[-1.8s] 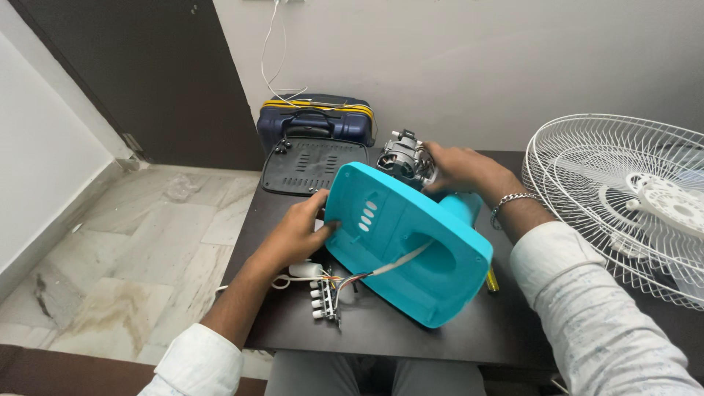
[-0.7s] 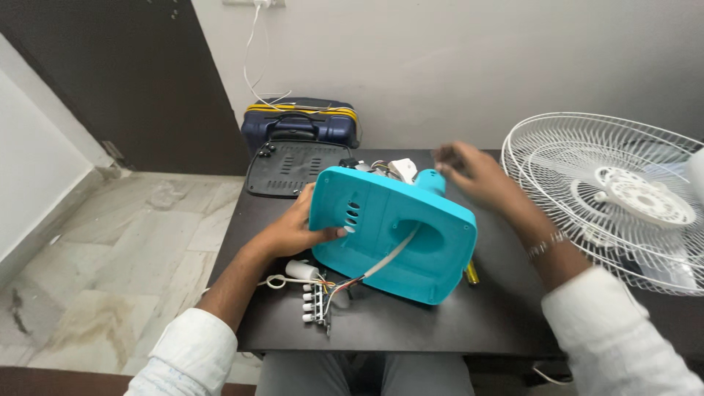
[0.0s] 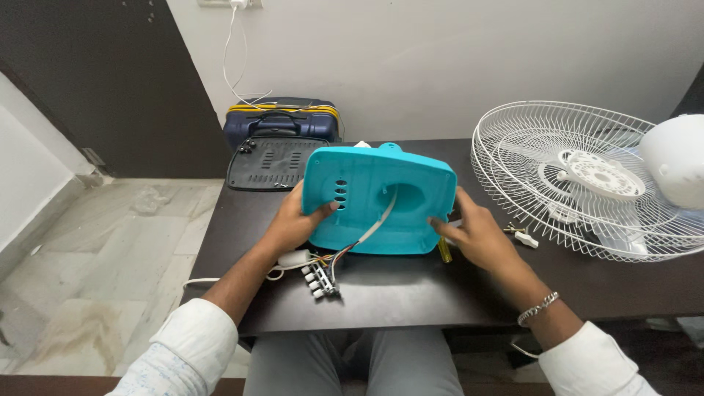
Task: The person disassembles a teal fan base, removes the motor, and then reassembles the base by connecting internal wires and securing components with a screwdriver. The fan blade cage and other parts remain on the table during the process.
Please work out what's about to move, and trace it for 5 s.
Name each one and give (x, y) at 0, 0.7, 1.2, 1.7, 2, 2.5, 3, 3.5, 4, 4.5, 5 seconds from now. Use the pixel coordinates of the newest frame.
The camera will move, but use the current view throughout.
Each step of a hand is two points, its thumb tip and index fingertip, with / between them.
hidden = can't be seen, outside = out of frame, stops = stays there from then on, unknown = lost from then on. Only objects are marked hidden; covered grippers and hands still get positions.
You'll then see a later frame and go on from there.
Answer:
push-button switch assembly: (320, 279) (320, 279) (320, 279) (320, 279) (320, 279) (320, 279) (320, 279) (334, 273) (338, 276) (375, 268) (400, 270)
white power cord with plug: (204, 282) (204, 282) (204, 282) (216, 284) (171, 342) (245, 373) (251, 375) (209, 311) (264, 281) (276, 276) (249, 263)
left hand: (336, 205)/(331, 183) (337, 198)/(326, 173) (274, 252)/(265, 214) (189, 312)/(195, 293) (174, 314)/(170, 319) (248, 370)/(246, 360) (258, 292)/(280, 273) (292, 164)/(286, 162) (314, 204)/(320, 186) (287, 303)/(255, 243) (217, 289)/(242, 255)
right hand: (429, 222)/(440, 191) (421, 204)/(435, 181) (415, 203)/(452, 167) (420, 195)/(456, 167) (421, 197)/(454, 170) (430, 196)/(472, 175) (373, 275)/(377, 254) (358, 292)/(363, 270) (348, 292)/(351, 262) (386, 282)/(379, 253) (414, 281)/(399, 246)

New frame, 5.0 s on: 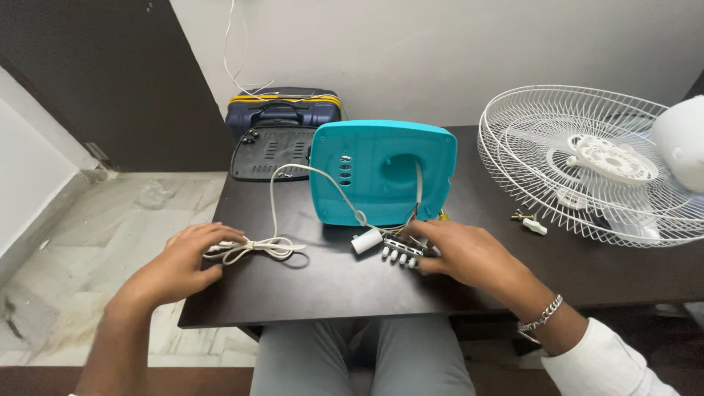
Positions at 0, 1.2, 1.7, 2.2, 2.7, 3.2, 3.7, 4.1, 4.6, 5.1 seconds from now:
push-button switch assembly: (403, 252) (408, 250) (405, 250) (416, 249) (422, 234) (409, 228) (391, 199) (382, 186) (362, 176) (346, 176)
white power cord with plug: (253, 247) (228, 236) (239, 239) stops
white cylindrical capacitor: (366, 241) (366, 241) (380, 233) (380, 238) (375, 190) (372, 210) (367, 210) (363, 210) stops
left hand: (222, 272)/(247, 239) (312, 204)/(314, 192) (375, 260)/(381, 234) (370, 254)/(365, 227) (366, 190)/(366, 175) (359, 215)/(360, 198) (394, 219)/(390, 177) (383, 200)/(377, 174) (352, 181)/(346, 157) (331, 183)/(329, 164)
right hand: (418, 266)/(403, 232) (408, 265)/(419, 219) (408, 268)/(416, 219) (413, 258)/(421, 219) (421, 231)/(432, 203) (412, 224)/(416, 201) (414, 193)/(410, 179) (398, 213)/(411, 171) (393, 228)/(401, 181) (398, 223)/(402, 207)

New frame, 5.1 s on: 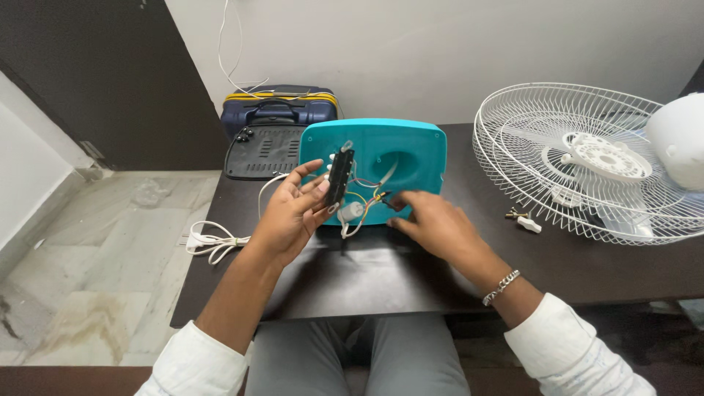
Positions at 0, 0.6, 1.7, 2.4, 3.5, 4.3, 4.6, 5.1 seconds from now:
push-button switch assembly: (340, 176) (351, 176) (358, 176) (380, 171) (346, 181) (343, 178) (342, 177) (339, 182)
white cylindrical capacitor: (351, 211) (368, 223) hidden (400, 205) hidden hidden hidden hidden
left hand: (324, 184)/(322, 164) (333, 181)/(330, 161) (340, 183)/(323, 166) (306, 192)/(316, 168) (323, 180)/(294, 137) (340, 194)/(323, 154) (340, 196)/(322, 155) (339, 196)/(327, 161)
right hand: (393, 223)/(397, 206) (365, 232)/(378, 206) (362, 202)/(385, 155) (375, 186)/(380, 177) (343, 194)/(363, 191) (346, 183)/(353, 176) (350, 183)/(355, 175) (348, 191)/(346, 178)

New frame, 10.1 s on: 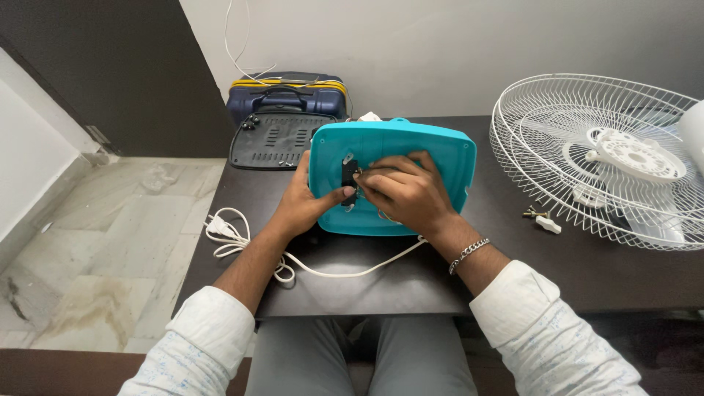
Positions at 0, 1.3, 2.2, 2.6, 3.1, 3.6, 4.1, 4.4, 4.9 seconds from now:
right hand: (361, 189)/(364, 185) (361, 191)/(364, 186) (365, 186)/(374, 181) (366, 188)/(376, 185) (363, 189)/(375, 187) (358, 189)/(367, 183) (398, 200)/(412, 201) (403, 211)/(423, 214) (403, 215)/(425, 222)

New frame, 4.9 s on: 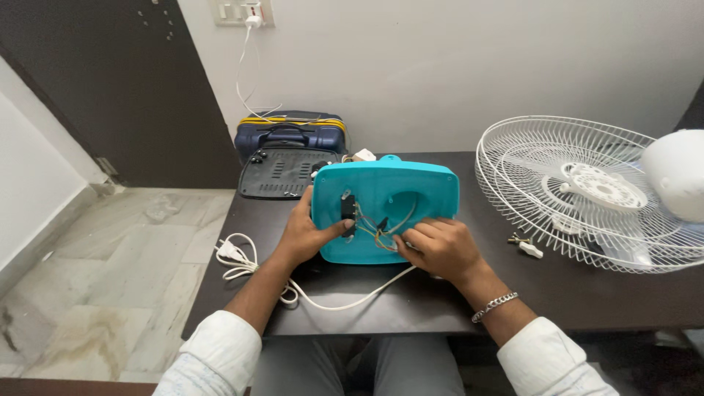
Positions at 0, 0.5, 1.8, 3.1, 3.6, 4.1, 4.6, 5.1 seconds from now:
teal fan base: (384, 212) (383, 213) (395, 207) (400, 206) (404, 204) (402, 203) (397, 206) (389, 211)
left hand: (351, 225)/(336, 192) (351, 225)/(336, 194) (355, 230)/(341, 188) (355, 226)/(352, 200) (355, 227)/(351, 199) (354, 229)/(350, 198) (355, 225)/(344, 190) (354, 226)/(337, 193)
right hand: (396, 239)/(416, 245) (438, 217)/(447, 213) (294, 167)/(286, 165) (284, 186)/(289, 187) (293, 189)/(291, 187) (265, 196)/(257, 186) (275, 214)/(266, 204) (350, 204)/(350, 193)

